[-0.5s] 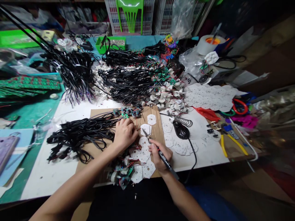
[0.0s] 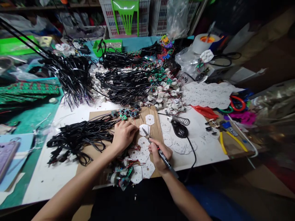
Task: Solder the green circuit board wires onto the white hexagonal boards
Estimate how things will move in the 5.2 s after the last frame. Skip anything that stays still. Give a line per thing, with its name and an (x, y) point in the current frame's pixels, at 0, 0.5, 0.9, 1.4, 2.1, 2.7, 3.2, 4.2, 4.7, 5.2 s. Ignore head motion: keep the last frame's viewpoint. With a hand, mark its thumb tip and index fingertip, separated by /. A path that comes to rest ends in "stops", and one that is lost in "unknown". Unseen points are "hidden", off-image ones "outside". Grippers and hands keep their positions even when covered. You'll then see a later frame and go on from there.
white hexagonal board: (144, 130) (144, 130) (144, 130) (144, 130) (144, 130) (144, 130) (144, 130) (144, 143) (139, 141) (141, 141)
left hand: (135, 129)/(137, 131) (136, 129)/(135, 132) (136, 130)/(136, 132) (136, 130)/(136, 133) (136, 130)/(136, 132) (138, 129)/(136, 131) (138, 129)/(136, 132) (135, 127)/(133, 129) (131, 136)/(131, 141) (125, 128)/(125, 126)

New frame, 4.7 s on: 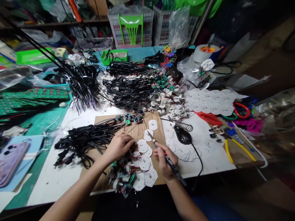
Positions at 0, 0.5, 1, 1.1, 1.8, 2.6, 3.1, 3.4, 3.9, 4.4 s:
soldering iron: (167, 158) (167, 158) (167, 158) (167, 158) (182, 164) (189, 170) (192, 169) (190, 167) (171, 161) (164, 158)
left hand: (134, 140)/(134, 145) (128, 132)/(129, 130) (122, 127)/(123, 124) (123, 127)/(122, 127) (138, 126)/(138, 127) (136, 127)/(140, 129) (139, 123)/(141, 126) (143, 124)/(145, 125) (143, 132)/(143, 134) (141, 133)/(142, 135)
right hand: (160, 148)/(155, 143) (159, 148)/(156, 144) (159, 147)/(155, 143) (159, 147)/(155, 144) (175, 152)/(169, 146) (185, 155)/(180, 148) (187, 154)/(183, 148) (183, 152)/(180, 146) (164, 150)/(160, 145) (157, 147)/(153, 143)

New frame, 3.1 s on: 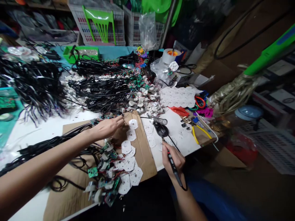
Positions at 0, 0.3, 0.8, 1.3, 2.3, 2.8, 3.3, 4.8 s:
soldering iron: (170, 158) (168, 156) (152, 156) (146, 154) stops
left hand: (118, 125)/(121, 128) (123, 126)/(125, 127) (124, 134)/(124, 136) (123, 135)/(123, 137) (123, 135)/(125, 136) (124, 135)/(122, 137) (124, 135)/(122, 138) (73, 115)/(72, 116)
right hand: (165, 146)/(161, 142) (162, 145)/(159, 140) (145, 147)/(141, 143) (139, 146)/(134, 143) (141, 144)/(138, 141) stops

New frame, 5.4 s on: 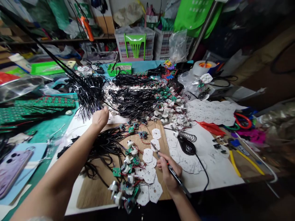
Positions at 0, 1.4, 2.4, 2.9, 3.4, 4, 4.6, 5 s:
soldering iron: (170, 169) (176, 172) (173, 172) (175, 172) (177, 172) (175, 172) (177, 173) (178, 172)
white hexagonal board: (155, 145) (155, 145) (155, 145) (155, 145) (155, 145) (155, 145) (155, 145) (152, 157)
green circuit board with wires: (143, 134) (143, 134) (143, 134) (143, 134) (143, 134) (143, 134) (143, 134) (144, 142)
left hand: (107, 112)/(107, 112) (145, 142)/(145, 146) (147, 143)/(147, 148) (147, 144)/(147, 148) (147, 145)/(147, 149) (147, 145)/(147, 149) (147, 145)/(147, 150) (145, 157)/(144, 161)
right hand: (162, 158)/(158, 154) (168, 161)/(164, 156) (165, 160)/(160, 156) (167, 160)/(162, 155) (168, 159)/(163, 155) (166, 159)/(161, 156) (169, 160)/(164, 156) (170, 160)/(165, 155)

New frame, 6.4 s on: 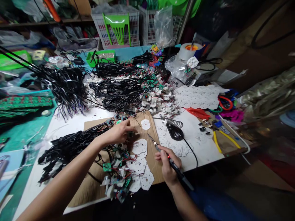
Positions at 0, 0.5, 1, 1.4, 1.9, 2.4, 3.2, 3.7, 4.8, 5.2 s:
soldering iron: (171, 161) (175, 163) (158, 162) (171, 164) (197, 168) (190, 168) (165, 148) (159, 145) (162, 144) (163, 144)
left hand: (124, 133)/(136, 132) (127, 137)/(128, 133) (123, 146)/(117, 140) (135, 120)/(132, 117) (135, 128)/(132, 131) (139, 131)/(137, 133) (140, 127)/(137, 130) (139, 127)/(137, 130) (139, 127)/(139, 127) (140, 127)/(140, 127)
right hand: (163, 151)/(158, 146) (167, 152)/(162, 147) (150, 152)/(146, 146) (162, 153)/(159, 146) (188, 154)/(185, 147) (183, 153)/(179, 147) (157, 137)/(153, 134) (151, 136)/(148, 133) (155, 134)/(151, 131) (156, 134)/(152, 131)

